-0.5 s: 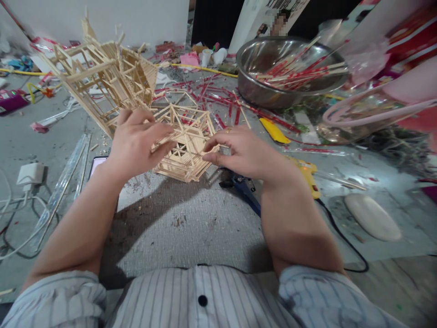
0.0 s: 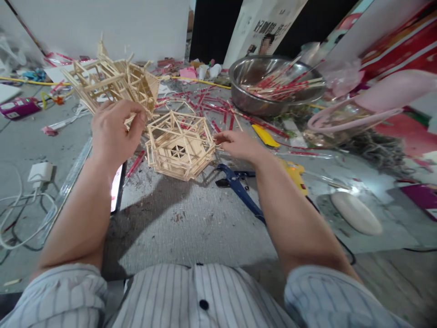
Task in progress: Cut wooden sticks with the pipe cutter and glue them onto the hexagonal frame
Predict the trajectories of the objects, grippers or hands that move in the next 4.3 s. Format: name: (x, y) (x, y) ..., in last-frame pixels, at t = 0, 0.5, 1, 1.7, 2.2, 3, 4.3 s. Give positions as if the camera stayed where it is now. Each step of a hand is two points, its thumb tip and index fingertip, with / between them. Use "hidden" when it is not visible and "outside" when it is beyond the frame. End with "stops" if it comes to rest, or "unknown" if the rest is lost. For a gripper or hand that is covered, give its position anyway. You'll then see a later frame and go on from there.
hexagonal wooden stick frame: (180, 146) (184, 155) (186, 167) (189, 190) (187, 193) (185, 199) (180, 213)
left hand: (141, 114)/(143, 115) (147, 161)/(150, 156) (160, 175)/(161, 173) (171, 182)/(166, 180) (168, 185)/(163, 186) (167, 190)/(162, 192) (153, 189)/(151, 196)
right hand: (223, 145)/(211, 142) (210, 157)/(208, 153) (208, 152)/(208, 149) (210, 181)/(206, 179) (202, 187)/(201, 185) (200, 193)/(198, 192) (200, 194)/(200, 195)

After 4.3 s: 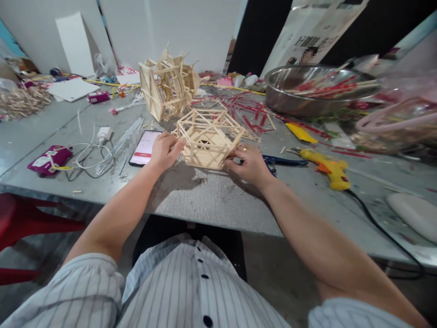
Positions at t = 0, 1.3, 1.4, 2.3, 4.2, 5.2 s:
hexagonal wooden stick frame: (208, 139) (209, 115) stops
short wooden stick: hidden hidden hidden (223, 112) (200, 108) (189, 95)
left hand: (185, 140)/(181, 153) (177, 140)/(177, 147) (176, 140)/(176, 146) (209, 110)/(208, 120) (197, 112)/(194, 116) (193, 97)/(191, 101)
right hand: (223, 159)/(223, 162) (241, 133)/(241, 136) (243, 130)/(242, 134) (237, 107)/(229, 115) (329, 181)/(341, 191) unknown

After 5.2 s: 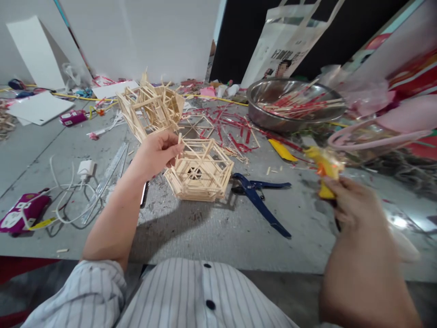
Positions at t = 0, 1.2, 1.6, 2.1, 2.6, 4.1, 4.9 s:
yellow hot glue gun: hidden (314, 119) (304, 126) (260, 139) (252, 145) (291, 124) (246, 143)
short wooden stick: (179, 146) (191, 154) (195, 156) (213, 160) (217, 163) (244, 151) (217, 167)
left hand: (183, 148)/(182, 151) (186, 152)/(185, 158) (186, 161)/(191, 165) (200, 162)/(196, 168) (205, 167)/(203, 170) (179, 149)/(176, 154) (205, 172)/(202, 177)

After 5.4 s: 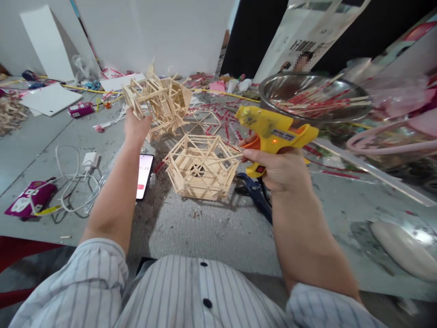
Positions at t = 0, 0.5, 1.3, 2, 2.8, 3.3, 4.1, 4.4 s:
wooden stick pavilion model: (158, 103) hidden hidden (167, 95) (169, 102) stops
yellow hot glue gun: (273, 131) (278, 128) (286, 126) (292, 123) (293, 123) (295, 120) (283, 130) (281, 139)
short wooden stick: (230, 159) (232, 157) (236, 156) (240, 154) (241, 151) (245, 149) (203, 141) (204, 141)
right hand: (242, 152)/(251, 144) (245, 151)/(254, 144) (250, 150)/(259, 141) (255, 148)/(272, 143) (255, 146)/(265, 139) (258, 144)/(267, 137) (248, 150)/(256, 145) (254, 150)/(258, 148)

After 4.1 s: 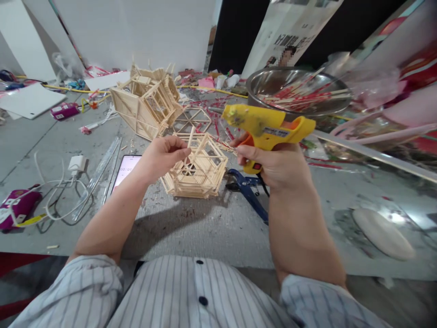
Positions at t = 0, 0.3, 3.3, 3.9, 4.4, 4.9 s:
yellow hot glue gun: (265, 127) (264, 136) (303, 163) (307, 164) (313, 166) (313, 166)
long wooden stick: hidden hidden hidden hidden (280, 173) (231, 210)
left hand: (191, 152)/(189, 156) (189, 154)/(185, 155) (155, 129)/(154, 121) (169, 144)/(171, 131) (231, 201)/(253, 177) (197, 215)/(193, 220)
right hand: (233, 148)/(241, 143) (239, 148)/(243, 146) (321, 179)/(309, 177) (249, 127)/(252, 124) (359, 193)/(314, 189) (249, 200)/(258, 198)

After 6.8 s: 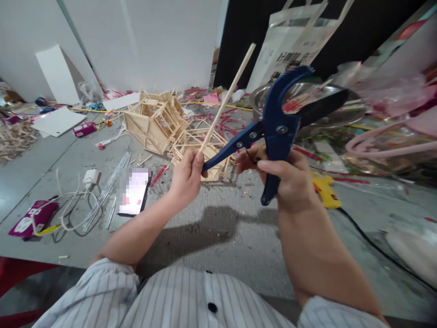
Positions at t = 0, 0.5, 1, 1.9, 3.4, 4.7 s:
blue pipe cutter: (279, 128) (259, 137) (265, 152) (268, 150) (278, 133) (291, 137)
long wooden stick: (227, 100) (221, 131) (215, 129) (224, 122) (228, 156) (239, 154)
left hand: (201, 152)/(200, 166) (216, 164)/(213, 177) (210, 162)/(211, 174) (215, 156)/(210, 171) (200, 163)/(203, 163) (180, 165)/(184, 158)
right hand: (254, 164)/(250, 157) (255, 165)/(240, 153) (269, 160)/(238, 155) (270, 173)/(250, 171) (247, 153)/(255, 149) (265, 152)/(272, 148)

